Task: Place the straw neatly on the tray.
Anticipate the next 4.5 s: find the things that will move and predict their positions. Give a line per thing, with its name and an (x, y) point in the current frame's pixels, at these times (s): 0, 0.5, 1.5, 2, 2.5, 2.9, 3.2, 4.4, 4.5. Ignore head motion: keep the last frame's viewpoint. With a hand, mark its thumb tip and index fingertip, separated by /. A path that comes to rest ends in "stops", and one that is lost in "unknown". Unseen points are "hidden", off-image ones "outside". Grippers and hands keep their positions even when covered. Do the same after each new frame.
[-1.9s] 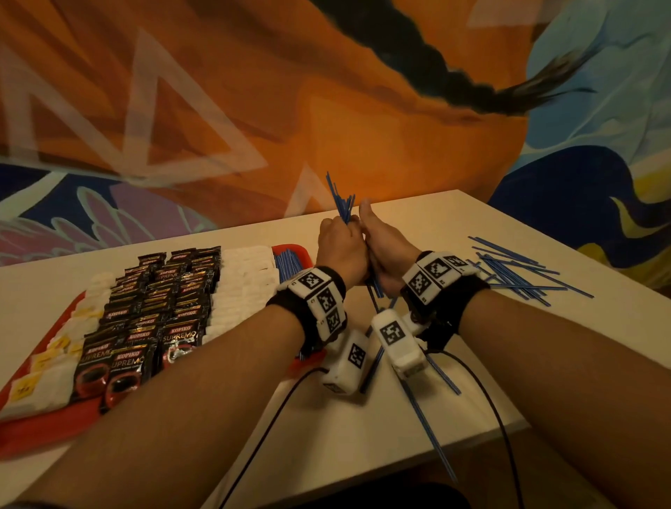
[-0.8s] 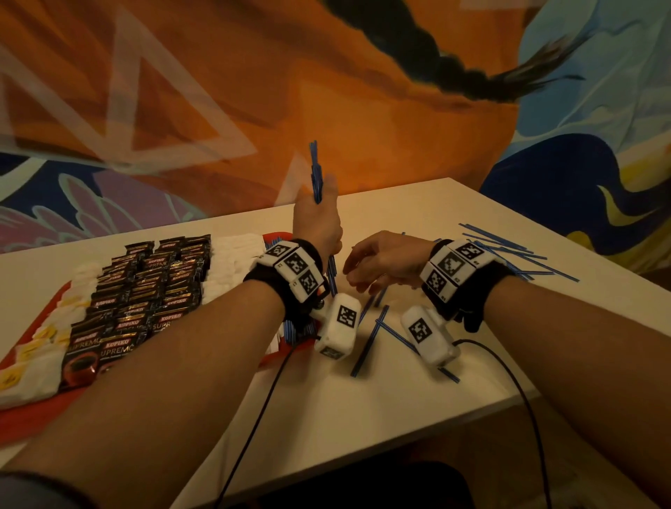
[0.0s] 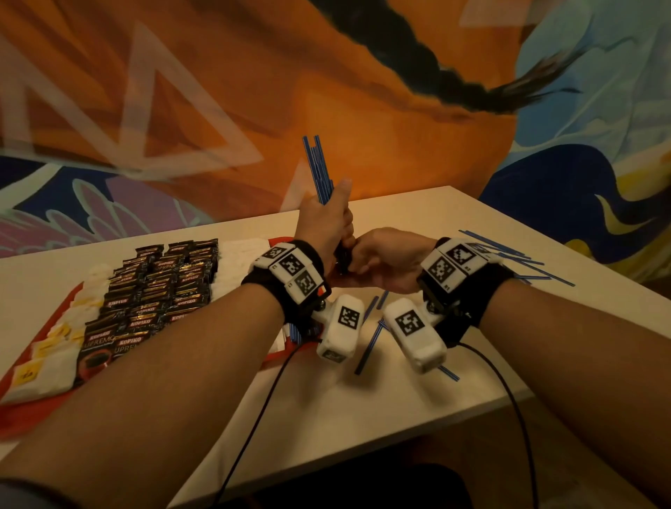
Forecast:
bunch of blue straws: (327, 199) (342, 217) (350, 229) (344, 222) (329, 243) (327, 224) (313, 228) (299, 296) (305, 303)
left hand: (348, 179)/(336, 204) (364, 214)/(351, 228) (360, 237)/(346, 207) (341, 180)/(335, 224) (317, 211)/(314, 225) (293, 188)/(297, 212) (303, 193)/(301, 216) (290, 262)/(291, 267) (296, 274)/(294, 279)
right hand: (353, 270)/(329, 263) (358, 134)/(356, 122) (360, 224)/(365, 220) (359, 215)/(368, 217) (328, 236)/(345, 237) (334, 219)/(348, 226) (320, 222)/(334, 227) (303, 307)/(315, 297) (311, 303)/(320, 300)

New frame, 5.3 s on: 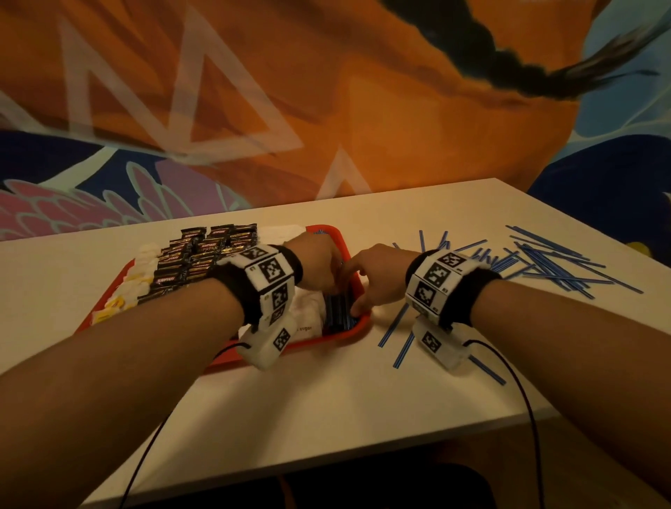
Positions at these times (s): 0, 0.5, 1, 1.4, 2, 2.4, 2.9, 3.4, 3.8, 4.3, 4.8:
bunch of blue straws: (446, 248) (446, 248) (446, 248) (474, 269) (466, 268) (468, 271) (468, 267) (490, 254) (483, 249) (457, 236) (435, 230)
left hand: (338, 288)/(335, 281) (376, 296)/(363, 285) (424, 321)/(423, 311) (459, 280)/(425, 248) (444, 284)/(431, 253) (474, 312)/(440, 297) (473, 265)/(436, 268) (469, 279)/(464, 274) (472, 272)/(466, 276) (443, 256)/(451, 267) (425, 248)/(430, 247)
right hand: (349, 310)/(339, 286) (409, 312)/(418, 294) (440, 300)/(481, 305) (499, 287)/(503, 261) (485, 288)/(477, 257) (481, 285)/(470, 266) (496, 282)/(495, 260) (497, 271)/(498, 248) (507, 264)/(499, 246) (504, 258)/(499, 247) (489, 258)/(494, 251)

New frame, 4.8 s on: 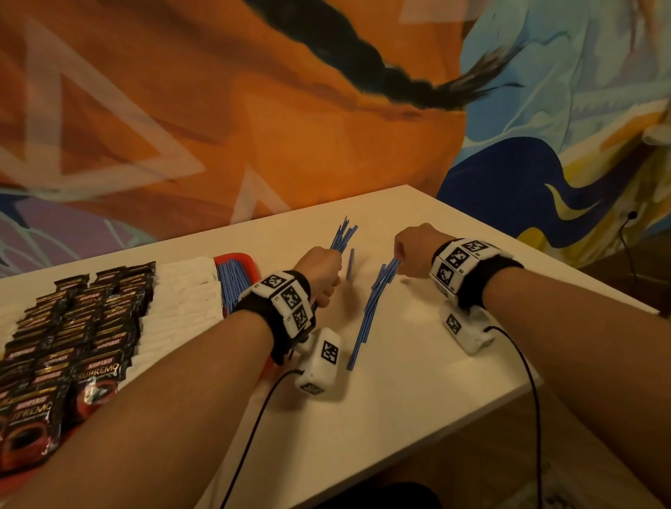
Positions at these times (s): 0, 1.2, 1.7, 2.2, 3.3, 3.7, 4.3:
bunch of blue straws: (334, 252) (315, 233) (275, 178) (269, 181) (241, 216) (139, 247) (121, 263)
single blue straw: hidden hidden hidden hidden hidden (208, 301) (186, 278)
left hand: (332, 269)/(335, 268) (337, 220)/(320, 247) (294, 157)/(284, 192) (288, 165)/(285, 206) (264, 217)/(243, 239) (169, 234)/(142, 251) (156, 240)/(141, 266)
right hand: (398, 270)/(402, 261) (307, 146)/(297, 169) (304, 285)/(295, 274) (313, 268)/(298, 261) (230, 155)/(230, 172) (225, 286)/(237, 283) (213, 286)/(226, 280)

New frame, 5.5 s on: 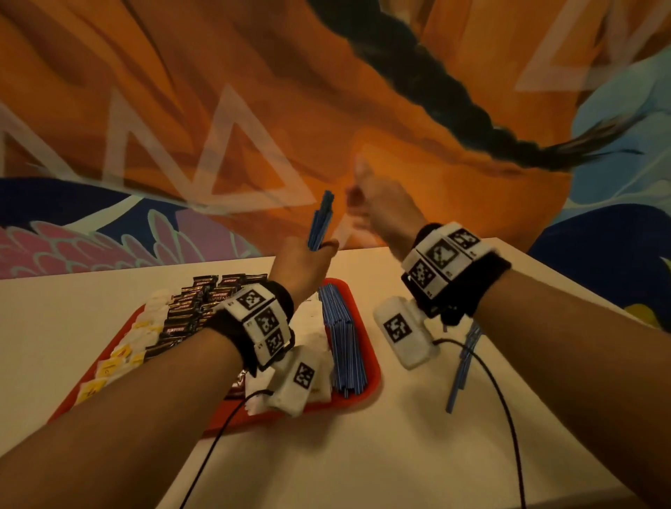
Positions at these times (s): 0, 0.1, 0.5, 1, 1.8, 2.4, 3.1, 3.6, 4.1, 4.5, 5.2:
bunch of blue straws: (315, 241) (320, 247) (329, 250) (344, 246) (338, 239) (346, 252) (337, 308) (339, 308) hidden hidden hidden
bunch of blue straws: (563, 319) (563, 319) (563, 319) (563, 319) (563, 319) (563, 319) (563, 319) (563, 319) (547, 316) (535, 313) (487, 347)
left hand: (335, 241)/(323, 258) (334, 248)/(321, 267) (323, 264)/(324, 260) (345, 253)/(335, 234) (334, 219)/(330, 232) (344, 231)/(349, 252) (327, 292)/(327, 295) (334, 294)/(329, 293) (462, 349)/(433, 343) (476, 374)/(460, 362) (495, 319)/(465, 320)
right hand: (355, 152)/(344, 205) (343, 133)/(346, 188) (337, 267)/(330, 261) (352, 243)/(366, 252) (346, 184)/(335, 208) (351, 269)/(353, 278) (378, 309)/(393, 307) (378, 318)/(391, 315) (491, 318)/(498, 294) (528, 337)/(549, 325) (522, 342)/(517, 341)

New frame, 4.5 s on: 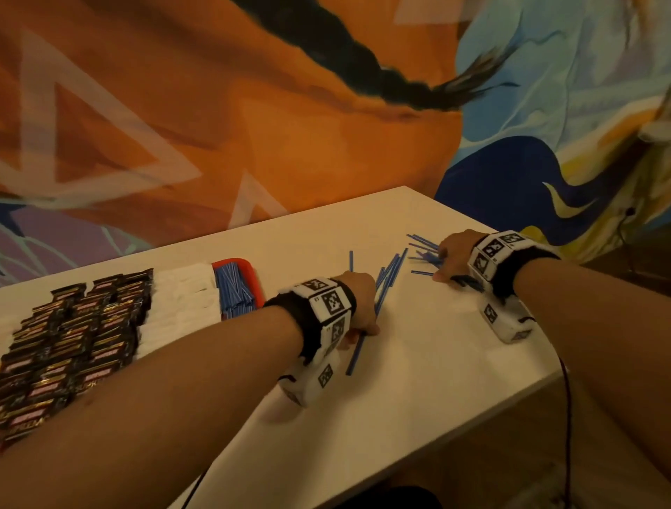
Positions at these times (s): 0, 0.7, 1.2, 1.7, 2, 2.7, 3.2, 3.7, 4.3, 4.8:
bunch of blue straws: (432, 255) (397, 295) (399, 300) (398, 296) (401, 276) (346, 259) (318, 242) (296, 225) (248, 219) (289, 236)
left hand: (379, 328)/(360, 322) (395, 269)/(368, 276) (404, 293)/(379, 276) (387, 284)/(377, 276) (379, 281)/(373, 281) (339, 266)/(348, 266) (311, 237)/(319, 229) (286, 207)/(296, 210) (265, 225)/(269, 225) (321, 214)/(324, 241)
right hand: (427, 279)/(446, 263) (421, 287)/(417, 285) (424, 306)/(429, 282) (420, 306)/(431, 289) (420, 304)/(433, 289) (423, 304)/(435, 293) (358, 265)/(374, 273) (316, 255)/(315, 273) (346, 230)/(346, 253) (327, 242)/(325, 254)

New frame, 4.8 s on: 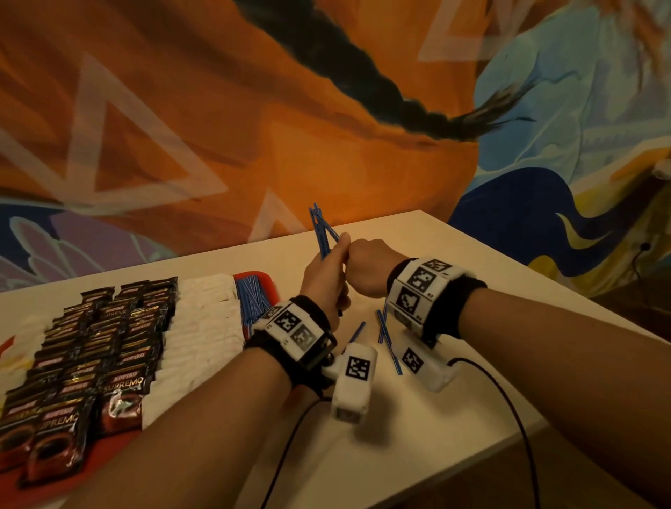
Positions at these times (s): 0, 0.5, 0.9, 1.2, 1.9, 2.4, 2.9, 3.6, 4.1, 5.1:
bunch of blue straws: (327, 255) (323, 254) (311, 262) (336, 281) (350, 311) (365, 323) (338, 280) (288, 246) (243, 226) (253, 224)
few blue straws: (386, 331) (386, 331) (386, 331) (388, 334) (396, 322) (423, 285) (404, 283) (383, 279) (289, 224) hidden
left hand: (346, 234)/(348, 260) (329, 244)/(343, 255) (313, 251)/(327, 260) (340, 284)/(345, 295) (355, 333)/(344, 332) (362, 338)/(348, 340) (340, 289)/(343, 289) (293, 235)/(301, 251) (248, 214)/(266, 219) (268, 212)/(264, 245)
right hand: (351, 262)/(348, 273) (346, 274)/(344, 288) (367, 304)/(363, 305) (373, 313)/(402, 317) (383, 319)/(399, 317) (424, 285)/(426, 287) (414, 303)/(403, 294) (375, 268)/(374, 275) (282, 188)/(271, 198) (261, 186)/(264, 187)

